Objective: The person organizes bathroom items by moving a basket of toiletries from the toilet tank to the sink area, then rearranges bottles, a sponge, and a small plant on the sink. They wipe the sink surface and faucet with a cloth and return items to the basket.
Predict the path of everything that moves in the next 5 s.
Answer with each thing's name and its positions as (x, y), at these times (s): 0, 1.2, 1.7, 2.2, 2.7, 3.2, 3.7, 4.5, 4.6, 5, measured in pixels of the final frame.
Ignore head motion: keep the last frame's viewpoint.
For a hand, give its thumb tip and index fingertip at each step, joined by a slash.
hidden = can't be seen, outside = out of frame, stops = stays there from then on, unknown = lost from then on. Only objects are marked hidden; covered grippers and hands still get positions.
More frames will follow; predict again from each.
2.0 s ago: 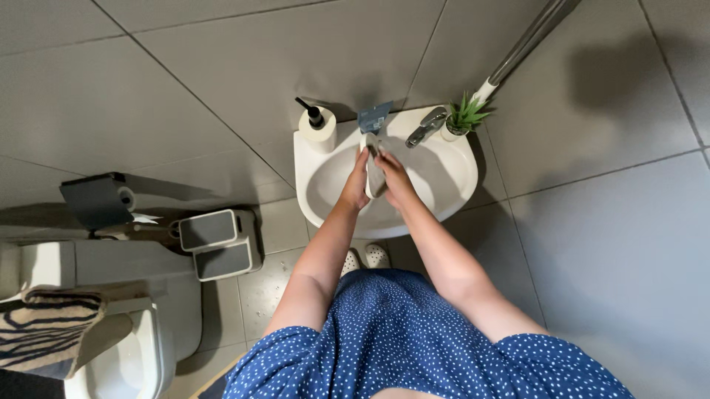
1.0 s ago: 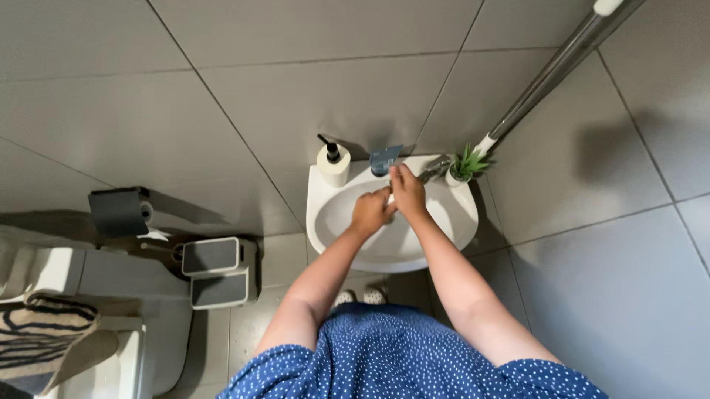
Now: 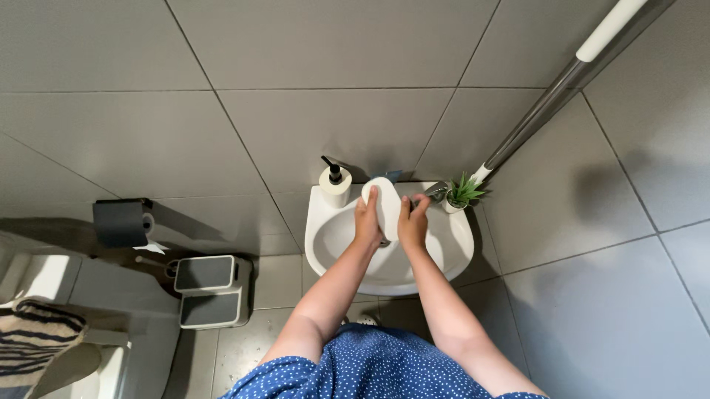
white oval soap dish: (384, 206) (375, 198) (383, 198) (383, 201) (381, 192) (365, 198) (365, 198) (367, 184) (370, 184) (372, 193)
gray scrub sponge: (413, 204) (377, 195) (394, 183) (383, 176) (384, 217) (372, 220) (374, 219) (379, 177) (380, 174) (404, 194)
left hand: (372, 189)/(381, 189) (362, 186)/(384, 190) (361, 178)/(387, 174) (373, 178)/(383, 167) (377, 180)/(384, 165) (348, 177)/(363, 163) (354, 175)/(369, 165) (377, 185)/(372, 196) (378, 187)/(373, 197) (344, 179)/(348, 179)
right hand: (403, 199)/(412, 199) (371, 205)/(378, 182) (390, 188)/(395, 175) (387, 182)/(385, 178) (385, 204)/(383, 204) (374, 229)/(367, 223) (376, 223)/(377, 218) (383, 182)/(384, 170) (384, 177)/(383, 176) (419, 178)/(403, 179)

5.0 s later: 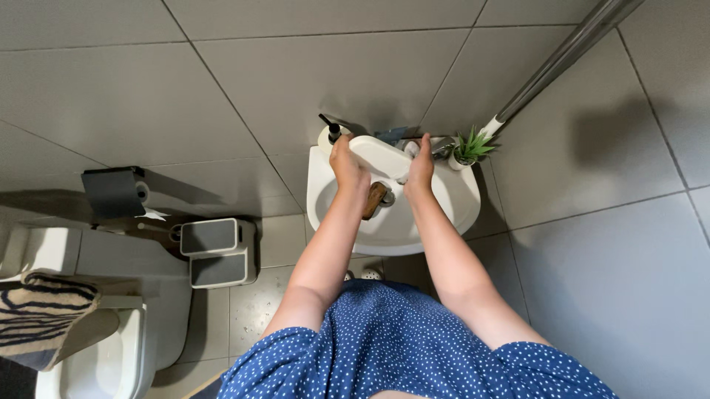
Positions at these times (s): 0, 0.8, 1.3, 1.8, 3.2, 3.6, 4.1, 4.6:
white oval soap dish: (379, 157) (393, 203) (384, 204) stops
gray scrub sponge: (409, 153) (423, 158) (415, 160) (402, 154) (385, 143) (398, 138) (411, 132) (414, 133)
blue tube with black cap: (390, 135) (390, 135) (384, 150) (385, 146) (389, 136) (389, 159) (386, 128) (389, 129)
left hand: (346, 138)/(350, 138) (387, 216)/(387, 195) (371, 170)/(376, 171) (364, 147)/(388, 151) (357, 144)/(387, 142) (398, 168)/(397, 158) (379, 124)/(386, 120) (389, 135)/(387, 133)
right hand: (426, 135)/(408, 136) (410, 154)/(430, 138) (412, 146)/(405, 143) (395, 144)/(392, 124) (378, 164)/(373, 141) (384, 126)/(393, 126) (419, 127)/(415, 118) (417, 137)/(414, 138)

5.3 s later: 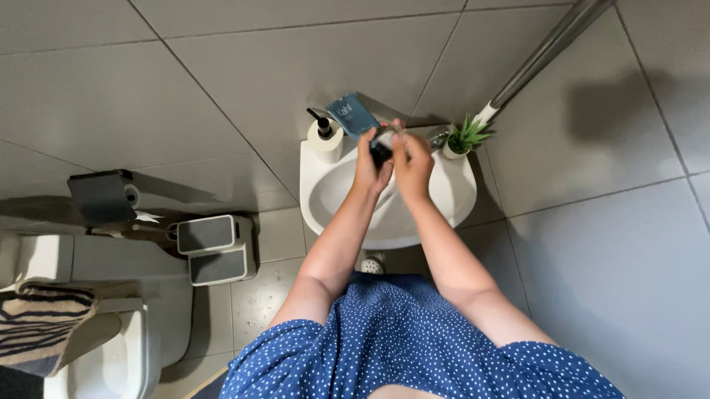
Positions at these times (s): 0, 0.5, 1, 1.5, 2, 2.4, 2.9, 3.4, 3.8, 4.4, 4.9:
white oval soap dish: (384, 197) (384, 197) (384, 197) (384, 197) (390, 185) (364, 186) (374, 177) (376, 189) (399, 184) (399, 189) (403, 183)
gray scrub sponge: (387, 139) (398, 146) (404, 176) (402, 171) (430, 199) (435, 194) (423, 189) (413, 210) (416, 205) stops
blue tube with black cap: (357, 122) (365, 122) (380, 136) stops
left hand: (371, 131)/(384, 127) (369, 133)/(385, 119) (386, 146)/(382, 128) (381, 143)/(362, 140) (382, 212)/(383, 184) (353, 192)/(349, 184) (363, 189)/(358, 187) (363, 197)/(359, 192) (389, 192)/(385, 183) (389, 189)/(389, 178) (424, 166)/(402, 155)
right hand: (395, 143)/(395, 141) (406, 133)/(393, 133) (414, 160)/(403, 170) (401, 178)/(406, 167) (422, 205)/(421, 203) (413, 206)/(410, 208) (415, 201)/(411, 192) (406, 210)/(404, 205) (435, 130)/(433, 122) (388, 159)/(391, 157) (427, 161)/(411, 160)

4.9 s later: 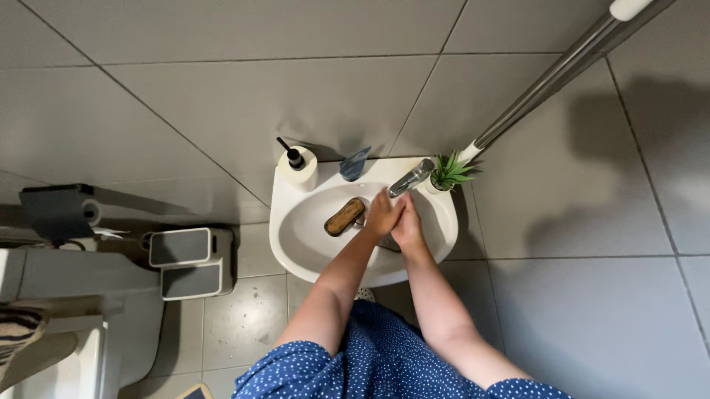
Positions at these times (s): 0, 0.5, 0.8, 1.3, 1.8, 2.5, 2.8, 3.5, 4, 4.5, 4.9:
white oval soap dish: (378, 219) (382, 213) (385, 224) (380, 225) (379, 224) (409, 225) (383, 206) (370, 223) (377, 228) (379, 230) (388, 187)
left hand: (404, 199)/(383, 184) (374, 187)/(393, 197) (385, 195)/(387, 197) (374, 195)/(391, 192) (378, 213)/(376, 221) (415, 219)/(420, 203) (413, 218)/(412, 205) (371, 195)/(381, 196) (373, 197)/(386, 197) (380, 222)/(373, 217) (350, 169)/(345, 170)
right hand: (407, 194)/(391, 191) (380, 219)/(383, 223) (392, 205)/(402, 192) (381, 203)/(388, 187) (392, 180)/(387, 185) (427, 216)/(412, 202) (416, 202)/(405, 198) (370, 212)/(380, 192) (377, 205)/(379, 190) (391, 215)/(394, 197) (412, 187)/(421, 159)

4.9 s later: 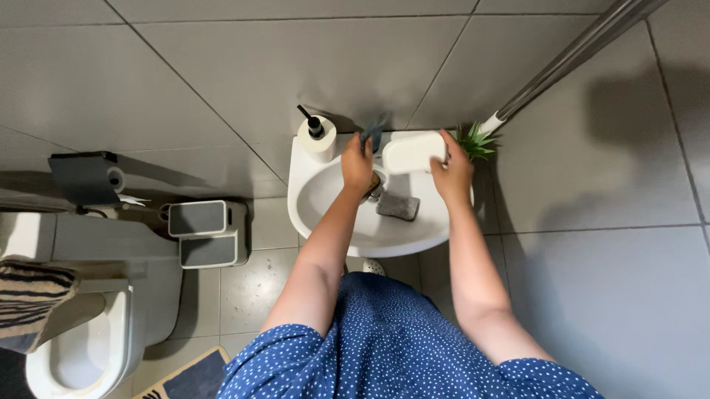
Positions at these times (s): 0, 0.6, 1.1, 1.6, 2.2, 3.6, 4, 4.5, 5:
white oval soap dish: (414, 153) (351, 142) (349, 154) stops
gray scrub sponge: (397, 206) (397, 206) (388, 201) (404, 186) (399, 155) (428, 158) (401, 151) (399, 156) (407, 139)
blue tube with black cap: (372, 135) (354, 196) (360, 206) (368, 227) stops
white soap dispenser with black pump: (317, 137) (317, 137) (317, 137) (317, 141) (380, 167) (393, 180) (383, 164) stops
left hand: (371, 138)/(365, 140) (359, 206)/(366, 201) (356, 206)/(352, 184) (337, 155)/(307, 138) (396, 180)/(372, 157) (388, 184)/(378, 151) (400, 186)/(373, 158) (403, 181)/(374, 156) (404, 189)/(378, 161)
right hand: (433, 157)/(444, 128) (373, 162)/(388, 139) (394, 203)/(392, 187) (401, 199)/(413, 183) (406, 160)/(399, 154) (413, 164)/(420, 133) (397, 148)/(403, 142) (393, 154)/(396, 148) (402, 134)/(402, 134)

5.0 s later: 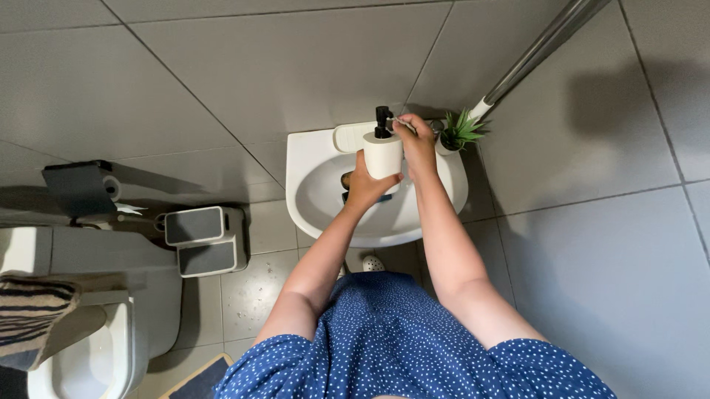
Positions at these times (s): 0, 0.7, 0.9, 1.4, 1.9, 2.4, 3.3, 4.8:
gray scrub sponge: (402, 125) (377, 141) (393, 116) (398, 176) (405, 154) (403, 145) (363, 135) (320, 133)
white soap dispenser with black pump: (382, 156) (366, 141) (370, 143) (381, 142) (381, 137) (368, 150) (384, 138) (311, 166)
left hand: (401, 176)/(374, 151) (368, 146)/(364, 133) (371, 147)/(362, 128) (398, 160)/(362, 125) (404, 156)/(361, 123) (390, 169)/(365, 125) (375, 147)/(365, 127) (329, 179)/(303, 146)
right hand: (395, 123)/(395, 123) (368, 168)/(367, 142) (394, 134)/(397, 116) (403, 158)/(388, 153) (407, 149)/(408, 133) (388, 161)/(393, 132) (370, 148)/(368, 134) (325, 142)/(320, 134)

